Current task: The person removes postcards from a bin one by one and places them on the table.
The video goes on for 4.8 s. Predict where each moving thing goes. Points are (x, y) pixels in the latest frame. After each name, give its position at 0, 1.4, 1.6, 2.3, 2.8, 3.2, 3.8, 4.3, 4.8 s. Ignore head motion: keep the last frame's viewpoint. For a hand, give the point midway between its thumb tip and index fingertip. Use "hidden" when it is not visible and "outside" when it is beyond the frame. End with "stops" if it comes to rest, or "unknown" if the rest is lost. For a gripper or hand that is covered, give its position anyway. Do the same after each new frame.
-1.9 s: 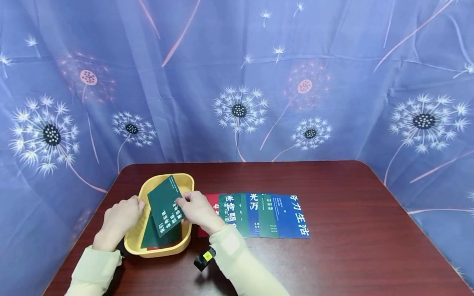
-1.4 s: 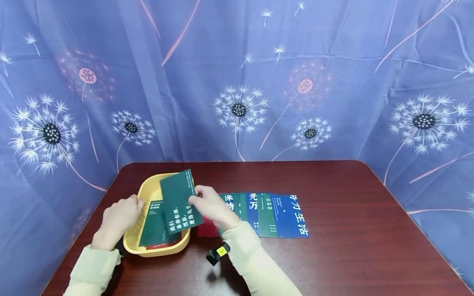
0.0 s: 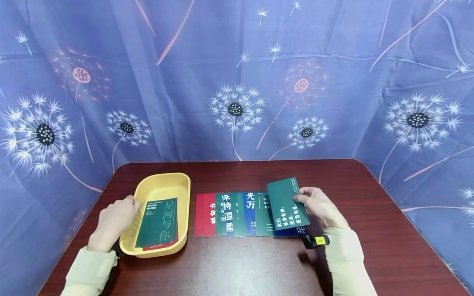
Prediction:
dark green postcard with white text columns: (287, 204) (290, 214) stops
right hand: (296, 199) (305, 212) (305, 212) (304, 205) (290, 187) (271, 184) (226, 184) (194, 190) (173, 198)

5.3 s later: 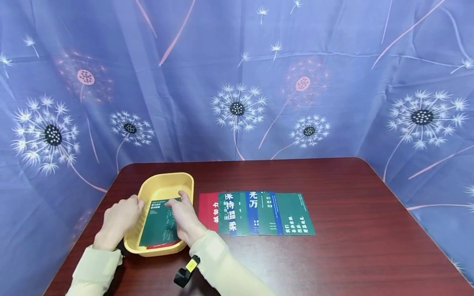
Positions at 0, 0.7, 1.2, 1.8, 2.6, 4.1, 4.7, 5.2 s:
dark green postcard reading 星河与你: (161, 222) (155, 217) (155, 216) (152, 209) (162, 193) (255, 196) (302, 203) (302, 210)
right hand: (173, 197) (171, 200) (163, 208) (163, 216) (183, 204) (274, 202) (307, 203) (313, 209)

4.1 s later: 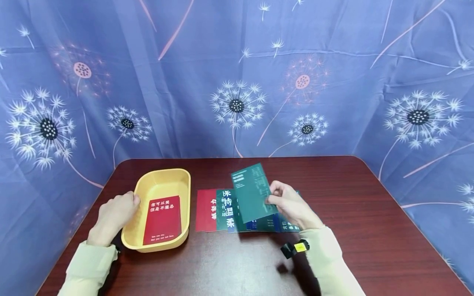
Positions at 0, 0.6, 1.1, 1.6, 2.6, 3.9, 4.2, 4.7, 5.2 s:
dark green postcard reading 星河与你: (254, 193) (300, 200) (300, 207) (299, 209) stops
right hand: (272, 199) (305, 201) (311, 206) (313, 211) (312, 209) (216, 198) (194, 194) (171, 192) (173, 197)

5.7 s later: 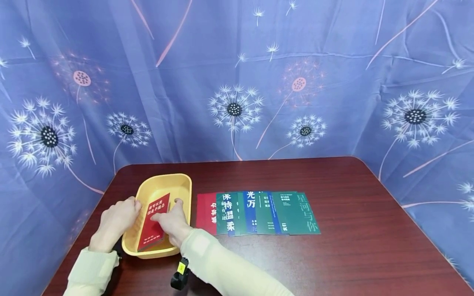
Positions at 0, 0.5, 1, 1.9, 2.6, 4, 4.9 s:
red postcard reading 你可以哭 但是不能怂: (154, 221) (151, 218) (152, 211) (160, 208) (172, 204) (301, 201) (308, 209)
dark green postcard reading 美好祝愿: hidden hidden (147, 239) (154, 236) (160, 227) stops
right hand: (165, 208) (161, 213) (161, 210) (169, 208) (184, 201) (309, 192) (317, 201)

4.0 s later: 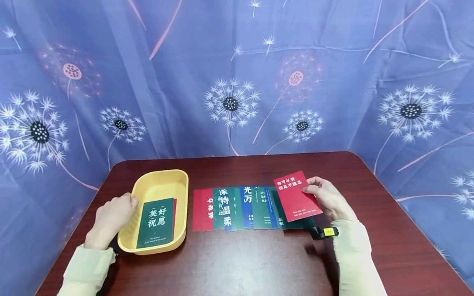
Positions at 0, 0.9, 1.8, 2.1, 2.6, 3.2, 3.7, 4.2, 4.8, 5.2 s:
red postcard reading 你可以哭 但是不能怂: (298, 197) (304, 204) (304, 207) stops
right hand: (305, 187) (313, 196) (315, 200) (315, 202) (311, 198) (288, 182) (253, 177) (213, 175) (163, 188) (161, 195)

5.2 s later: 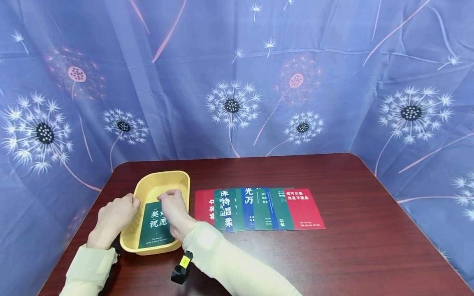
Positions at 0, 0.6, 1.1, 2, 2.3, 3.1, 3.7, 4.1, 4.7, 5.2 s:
dark green postcard reading 美好祝愿: (156, 224) (154, 225) (153, 219) (152, 205) (154, 206) (199, 195) (270, 192) (297, 193) (310, 201) (310, 205)
right hand: (163, 195) (169, 195) (160, 206) (157, 204) (161, 202) (213, 184) (281, 181) (307, 183) (321, 191) (324, 196)

